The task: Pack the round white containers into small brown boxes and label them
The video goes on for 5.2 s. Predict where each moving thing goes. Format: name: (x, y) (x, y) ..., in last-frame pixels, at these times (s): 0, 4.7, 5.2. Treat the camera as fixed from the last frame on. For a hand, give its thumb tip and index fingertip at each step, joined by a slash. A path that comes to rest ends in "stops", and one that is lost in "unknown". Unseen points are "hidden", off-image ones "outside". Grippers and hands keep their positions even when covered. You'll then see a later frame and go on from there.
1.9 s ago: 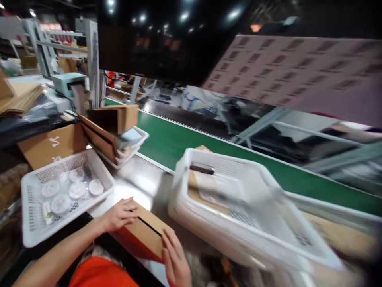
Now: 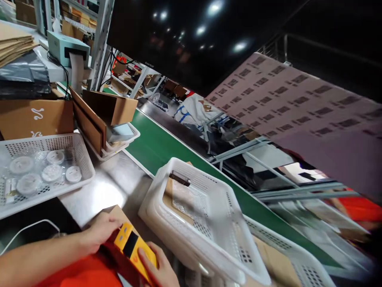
small brown cardboard box: (119, 239) (115, 184) (120, 178)
round white container: (73, 174) (73, 174) (67, 167)
clear bubble wrap bag: hidden (36, 164) (26, 162)
left hand: (127, 218)/(125, 228) (56, 172)/(60, 173) (22, 166)/(27, 168)
right hand: (145, 280)/(137, 249) (111, 177)/(116, 169) (63, 170)/(66, 168)

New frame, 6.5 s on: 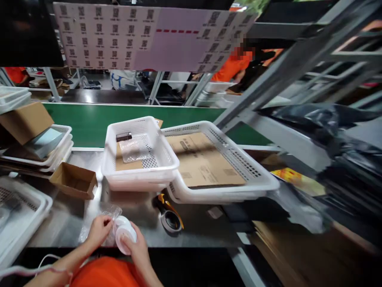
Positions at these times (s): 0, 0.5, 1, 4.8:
round white container: hidden (125, 242) (115, 235) (81, 233)
round white container: hidden (118, 232) (114, 229) (93, 230)
clear bubble wrap bag: (100, 222) (101, 221) (98, 223) (78, 234)
left hand: (114, 222)/(115, 225) (113, 228)/(115, 224) (111, 229)/(113, 228) (80, 222)/(82, 221)

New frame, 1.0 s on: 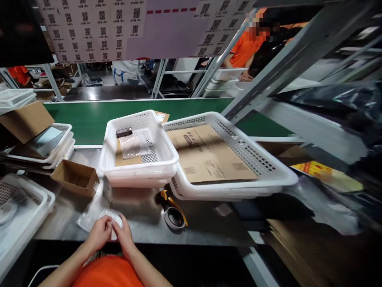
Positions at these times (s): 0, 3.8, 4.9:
round white container: (115, 229) (81, 226) (88, 221)
round white container: (115, 223) (95, 224) (97, 220)
clear bubble wrap bag: (97, 217) (78, 227) (89, 224)
left hand: (111, 223)/(113, 222) (81, 216)/(83, 215) (83, 227)/(83, 230)
right hand: (113, 221)/(112, 217) (83, 230)/(83, 228) (111, 210)/(110, 214)

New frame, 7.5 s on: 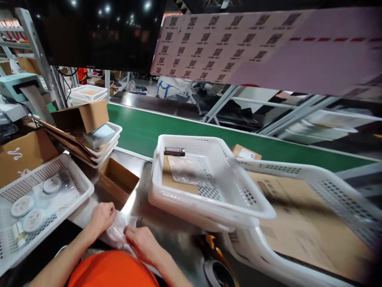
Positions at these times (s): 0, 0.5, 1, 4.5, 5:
round white container: (34, 220) (34, 220) (34, 220) (113, 241) (117, 242)
round white container: (22, 206) (22, 206) (22, 206) (115, 241) (118, 242)
clear bubble wrap bag: (118, 230) (120, 230) (114, 228) (114, 242) (117, 243)
left hand: (113, 212)/(114, 215) (108, 222)/(107, 229) (76, 206)/(80, 205) unknown
right hand: (130, 240)/(126, 242) (135, 239)/(132, 238) (130, 241)/(128, 248) (119, 249)/(115, 228) (129, 258)/(121, 237)

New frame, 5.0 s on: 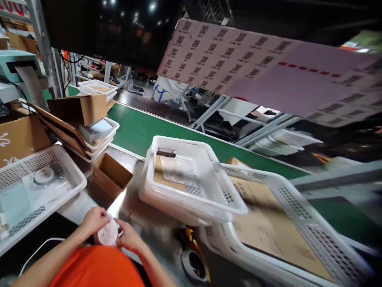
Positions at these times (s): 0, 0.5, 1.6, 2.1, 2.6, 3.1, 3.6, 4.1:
round white container: (107, 232) (106, 229) (109, 220) (111, 216) hidden hidden hidden hidden
round white container: (107, 232) (106, 229) (109, 220) (112, 216) hidden hidden hidden hidden
round white container: (44, 176) (44, 176) (44, 176) (48, 174) (115, 215) (117, 226) (115, 224) (118, 222)
clear bubble wrap bag: (107, 234) (107, 230) (106, 220) (109, 216) (111, 226) (116, 234) (116, 232) (117, 231)
left hand: (107, 219)/(107, 220) (103, 212)/(105, 216) (96, 203)/(101, 202) (52, 175)/(46, 175) (113, 224)/(113, 212) (112, 238)/(118, 225) (108, 232)/(116, 220) (112, 230)/(118, 226)
right hand: (118, 247)/(111, 228) (114, 241)/(115, 229) (118, 228)/(114, 228) (120, 217)/(118, 213) (127, 210)/(123, 214) (126, 230)/(122, 227) (129, 223)/(124, 227) (130, 232)/(125, 230)

